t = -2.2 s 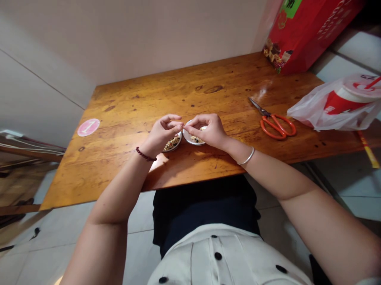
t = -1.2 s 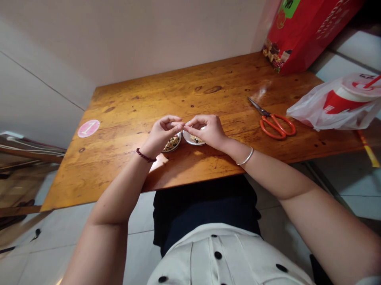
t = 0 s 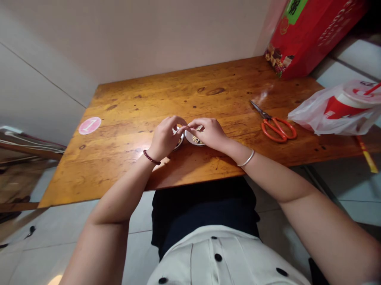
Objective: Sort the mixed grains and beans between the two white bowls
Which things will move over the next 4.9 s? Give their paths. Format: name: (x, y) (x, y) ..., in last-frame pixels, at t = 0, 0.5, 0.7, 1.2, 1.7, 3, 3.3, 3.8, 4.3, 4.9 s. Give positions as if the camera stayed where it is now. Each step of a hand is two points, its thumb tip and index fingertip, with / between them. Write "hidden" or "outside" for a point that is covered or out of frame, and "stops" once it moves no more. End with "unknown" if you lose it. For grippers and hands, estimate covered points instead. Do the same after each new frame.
left hand: (186, 127)/(185, 125) (170, 146)/(175, 133) (171, 145)/(177, 134) (171, 141)/(176, 136) (171, 139)/(175, 137) (168, 135)/(174, 134) (171, 140)/(174, 137) (168, 136)/(170, 138) (169, 136)/(171, 138) (170, 135)/(173, 135)
right hand: (186, 130)/(187, 130) (189, 126)/(188, 126) (189, 126)/(188, 127) (189, 127)/(188, 127) (189, 126)/(188, 128) (190, 126)/(188, 126) (194, 124)/(188, 118) (191, 125)/(191, 127) (194, 120)/(188, 119) (191, 123)/(189, 124)

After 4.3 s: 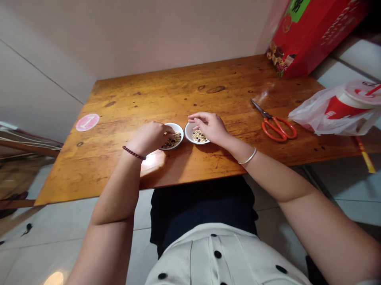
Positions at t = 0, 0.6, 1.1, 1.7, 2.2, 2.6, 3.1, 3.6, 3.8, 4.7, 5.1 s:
left hand: (168, 134)/(171, 136) (170, 133)/(172, 133) (180, 134)/(184, 133) (181, 132)/(184, 131) (182, 130)/(185, 130) (182, 128)/(183, 126) (182, 129)/(184, 128) (184, 128)/(184, 122) stops
right hand: (194, 118)/(188, 117) (191, 121)/(189, 122) (189, 132)/(187, 133) (189, 133)/(187, 134) (187, 132)/(187, 132) (186, 130)/(187, 129) (187, 130)/(187, 125) (188, 127)/(187, 126) stops

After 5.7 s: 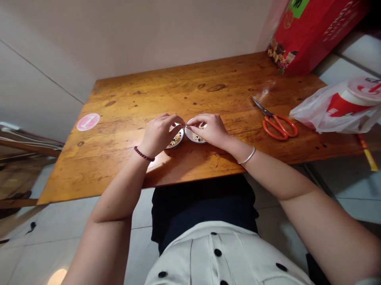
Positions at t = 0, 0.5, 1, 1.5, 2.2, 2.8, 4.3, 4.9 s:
left hand: (182, 126)/(182, 124) (182, 125)/(183, 124) (182, 126)/(183, 126) (166, 131)/(168, 131) (169, 136)/(171, 136) (179, 132)/(180, 132) (182, 131)/(183, 130) (185, 130)/(184, 130)

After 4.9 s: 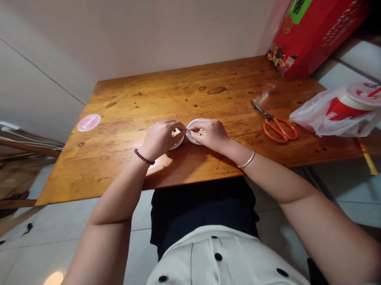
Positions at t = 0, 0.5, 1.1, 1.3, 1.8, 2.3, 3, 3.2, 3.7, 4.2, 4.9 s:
small pinch of grains and beans: (186, 130) (186, 125) (184, 127) (184, 128) (184, 126) (187, 128) (182, 122) (182, 122) (182, 127) (185, 129) (185, 131)
left hand: (186, 132)/(185, 131) (184, 128)/(183, 128) (181, 128)/(183, 128) (182, 130)/(184, 128) (186, 128)/(184, 126) (189, 129)/(186, 128) (184, 122)/(181, 122) (184, 121)/(181, 121) (185, 127)/(184, 126) (188, 130)/(184, 131) (189, 131)/(185, 132)
right hand: (191, 131)/(188, 132) (187, 129)/(185, 123) (190, 125)/(189, 125) (190, 126)/(188, 125) (188, 127)/(189, 127) (188, 129)/(188, 128) (186, 127)/(185, 125) (187, 124)/(188, 124) (190, 124)/(191, 124) (188, 130)/(187, 129) (188, 131)/(187, 132)

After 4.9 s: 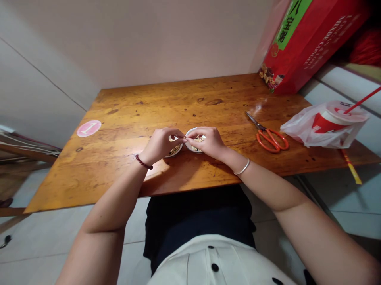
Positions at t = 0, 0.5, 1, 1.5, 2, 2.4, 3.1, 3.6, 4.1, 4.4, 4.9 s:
left hand: (188, 139)/(184, 140) (188, 139)/(184, 140) (188, 139)/(185, 140) (188, 139)/(185, 141) (187, 139)/(185, 139) (184, 135)/(184, 133) (186, 138)/(184, 138) (187, 139)/(185, 138) (186, 137)/(186, 136) (185, 136)/(186, 136) (171, 145)/(175, 141)
right hand: (187, 139)/(186, 140) (188, 138)/(186, 139) (187, 138)/(183, 130) (186, 135)/(185, 126) (189, 127)/(188, 126) (191, 133)/(190, 133) (188, 139)/(191, 134) (188, 140)/(190, 136) (186, 141)/(186, 132) (188, 138)/(185, 135) (190, 134)/(189, 134)

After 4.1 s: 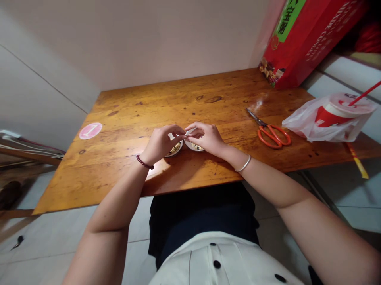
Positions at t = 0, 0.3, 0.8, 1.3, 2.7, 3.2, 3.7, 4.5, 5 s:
left hand: (185, 137)/(185, 135) (185, 135)/(185, 135) (171, 145)/(175, 141) (173, 145)/(174, 146) (182, 141)/(183, 140) (181, 141)/(183, 140) (183, 140)/(183, 140) stops
right hand: (185, 140)/(185, 131) (187, 137)/(185, 134) (189, 133)/(188, 133) (188, 134)/(186, 133) (187, 139)/(188, 137) (188, 139)/(189, 139) (186, 140)/(186, 137) (192, 121)/(193, 118) (191, 122)/(193, 118)

